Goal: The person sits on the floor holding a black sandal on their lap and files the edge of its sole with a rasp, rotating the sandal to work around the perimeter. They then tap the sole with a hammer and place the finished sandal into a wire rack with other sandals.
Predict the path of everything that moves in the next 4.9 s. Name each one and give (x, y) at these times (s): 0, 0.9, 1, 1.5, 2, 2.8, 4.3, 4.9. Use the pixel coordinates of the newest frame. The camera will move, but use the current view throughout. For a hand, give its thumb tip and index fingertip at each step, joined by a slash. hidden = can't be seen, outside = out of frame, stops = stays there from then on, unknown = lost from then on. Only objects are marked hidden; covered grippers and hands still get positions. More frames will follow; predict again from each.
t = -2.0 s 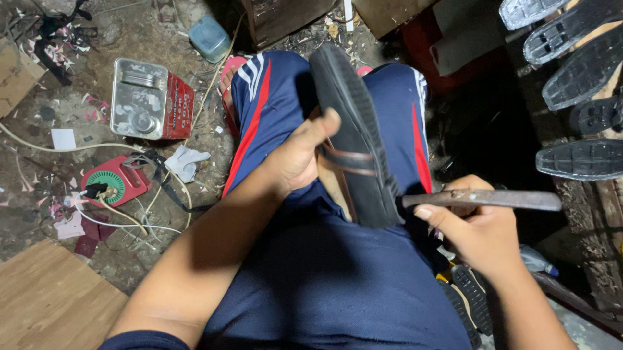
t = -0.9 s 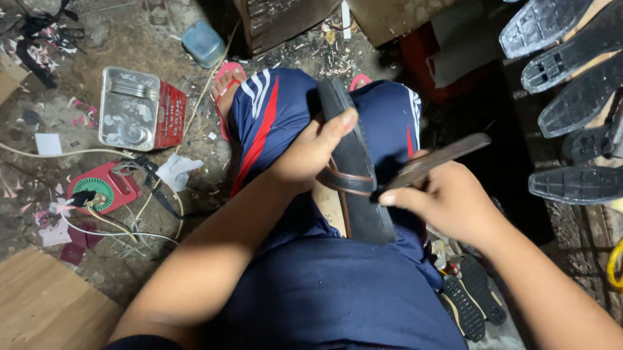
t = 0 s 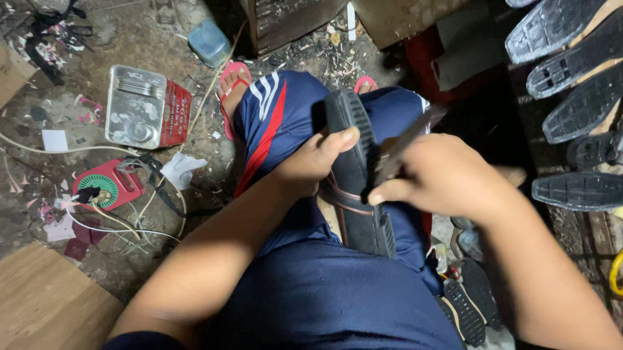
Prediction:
black shoe with brown strap: (355, 177) (345, 172) (343, 172) (346, 170) (335, 165) (337, 169) (342, 181) (360, 151)
cobbler's hammer with wooden handle: (407, 148) (416, 161) (417, 159) (421, 139) (411, 153) (399, 94) (528, 201) (485, 202)
left hand: (353, 131)/(365, 143) (327, 112)/(348, 113) (328, 114)/(342, 114) (334, 111)/(352, 111) (297, 60)/(340, 81) (319, 72)/(345, 92) (431, 227)/(443, 140) (348, 145)/(365, 117)
right hand: (374, 206)/(393, 181) (373, 162)/(401, 160) (371, 162)/(397, 157) (367, 150)/(390, 148) (363, 161)/(386, 157) (345, 120)/(372, 116) (435, 224)/(496, 184) (451, 202)/(457, 190)

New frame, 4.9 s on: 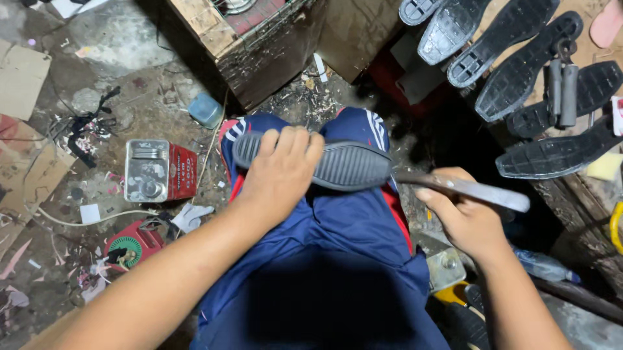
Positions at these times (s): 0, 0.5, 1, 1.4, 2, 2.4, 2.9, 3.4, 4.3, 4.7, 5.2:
black shoe with brown strap: (319, 162) (326, 162) (324, 156) (308, 168) (295, 161) (292, 154) (315, 143) (305, 136) (301, 136) (301, 139) (302, 153)
cobbler's hammer with wooden handle: (453, 188) (421, 152) (404, 138) (414, 154) (401, 174) (356, 177) (421, 159) (380, 157) (376, 158) (337, 180) (370, 156)
left hand: (309, 160)/(315, 133) (316, 153)/(314, 134) (328, 195)/(324, 131) (284, 172)/(263, 148) (283, 174)/(259, 148) (280, 164)/(256, 141) (282, 117)/(273, 113) (287, 114)/(276, 111) (281, 119)/(265, 110) (286, 131)/(268, 120) (293, 168)/(270, 144)
right hand: (421, 194)/(426, 183) (379, 162)/(395, 162) (368, 159)/(382, 149) (373, 169)/(391, 165) (358, 180)/(370, 169) (335, 167)/(335, 149) (383, 178)/(406, 175) (339, 176)/(355, 161) (336, 173)/(348, 158) (311, 175)/(316, 159) (334, 171)/(354, 160)

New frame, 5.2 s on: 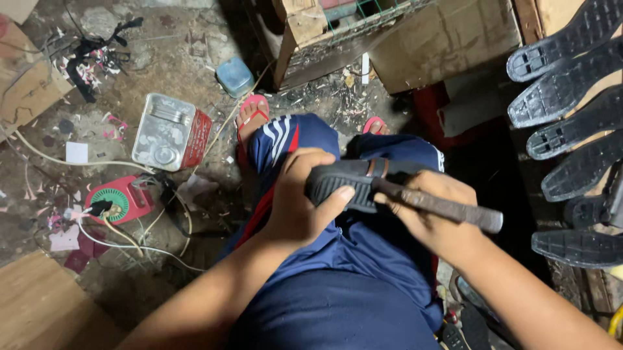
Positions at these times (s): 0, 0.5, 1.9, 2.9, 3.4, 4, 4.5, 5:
black shoe with brown strap: (362, 182) (358, 166) (377, 173) stops
cobbler's hammer with wooden handle: (428, 203) (402, 185) (560, 333) (472, 248) (429, 221) (458, 225) (479, 229) (449, 209)
left hand: (347, 193)/(329, 162) (341, 168)/(325, 143) (335, 149)/(320, 137) (366, 169)/(376, 158) (356, 169)/(370, 159) (394, 183)/(431, 159) (390, 182)/(429, 160) (339, 148)/(324, 91)
right hand: (384, 205)/(410, 202) (376, 203)/(394, 194) (432, 260)/(454, 235) (418, 255)/(441, 252) (414, 263)/(425, 253) (441, 256)/(452, 248) (451, 268)/(460, 270) (430, 250)/(438, 243)

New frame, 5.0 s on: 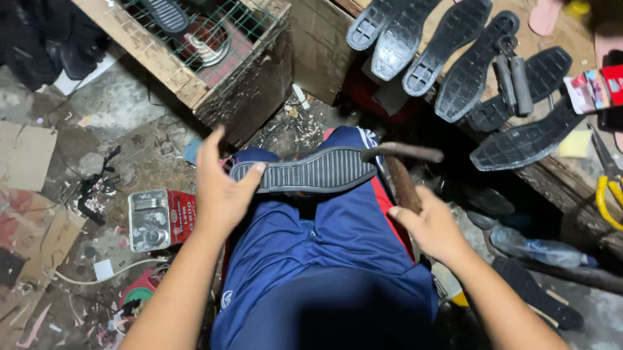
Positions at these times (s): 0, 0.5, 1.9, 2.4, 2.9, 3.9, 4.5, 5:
black shoe with brown strap: (304, 172) (303, 163) (305, 174) (303, 171) (285, 218) (279, 220) (282, 218) (274, 223)
cobbler's hammer with wooden handle: (401, 173) (390, 141) (338, 156) (399, 146) (354, 181) (344, 175) (328, 175) (324, 164)
left hand: (258, 165)/(222, 129) (248, 143)/(246, 142) (276, 203)/(260, 163) (274, 196)/(261, 158) (269, 172)/(270, 172) (256, 165)/(265, 165) (252, 159)/(261, 163) (251, 172)/(264, 167)
right hand: (401, 216)/(410, 207) (395, 198)/(402, 191) (360, 221)/(362, 220) (373, 219)/(374, 219) (339, 203)/(341, 191) (325, 198)/(332, 197) (310, 214)/(324, 202) (304, 193)/(313, 180)

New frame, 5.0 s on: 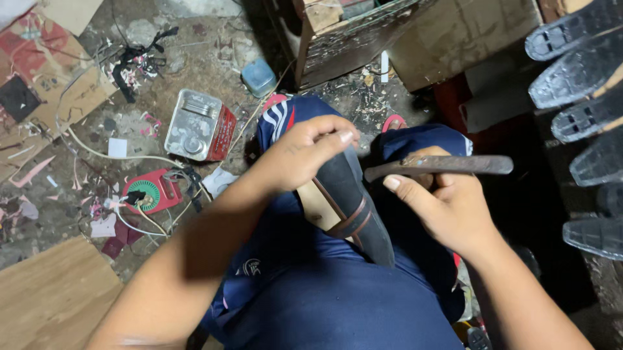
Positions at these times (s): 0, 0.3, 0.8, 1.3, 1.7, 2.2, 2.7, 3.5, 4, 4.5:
black shoe with brown strap: (346, 199) (345, 200) (356, 202) (384, 191) (388, 201) (378, 177) (389, 208) (355, 201) (346, 213) (381, 178)
cobbler's hammer with wooden handle: (430, 165) (414, 144) (450, 193) (523, 287) (479, 299) (487, 268) (507, 292) (505, 306) (454, 347) (445, 282)
left hand: (349, 137)/(360, 137) (351, 153)/(356, 152) (359, 196)/(357, 150) (403, 233)/(409, 157) (408, 237)/(417, 173) (401, 211)/(398, 138) (397, 241)/(413, 177) (386, 278)/(425, 228) (318, 215)/(364, 220) (366, 186)/(386, 181)
right hand: (392, 184)/(406, 175) (376, 179)/(389, 167) (406, 208)/(426, 203) (436, 232)/(492, 232) (448, 271)/(472, 260) (430, 225)/(467, 233) (433, 260)/(462, 253) (430, 286)/(454, 266) (412, 300)/(444, 315) (403, 253)/(430, 264)

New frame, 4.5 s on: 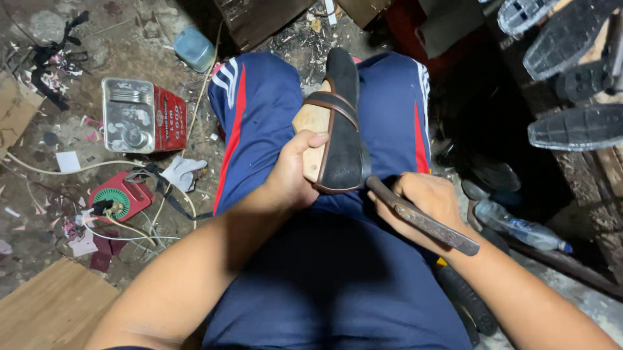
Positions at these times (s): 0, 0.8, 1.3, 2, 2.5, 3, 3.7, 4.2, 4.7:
black shoe with brown strap: (336, 124) (332, 118) (334, 116) (317, 129) (307, 142) (340, 109) (365, 100) (362, 109) (362, 106)
cobbler's hammer with wooden handle: (417, 214) (421, 202) (424, 203) (449, 183) (455, 218) (424, 203) (402, 201) (418, 191) (420, 173)
left hand: (321, 137)/(343, 127) (317, 129)/(343, 124) (319, 133)/(342, 122) (288, 128)/(329, 115) (272, 150)/(309, 126) (327, 137)/(341, 119) (346, 134)/(354, 117) (338, 141)/(352, 135) (342, 131)/(354, 116)
right hand: (372, 196)/(399, 201) (370, 190)/(401, 194) (377, 193)/(407, 195) (391, 172)/(417, 175) (393, 203)/(425, 208) (378, 195)/(404, 196) (366, 190)/(393, 190) (376, 188)/(405, 189) (373, 180)/(401, 180)

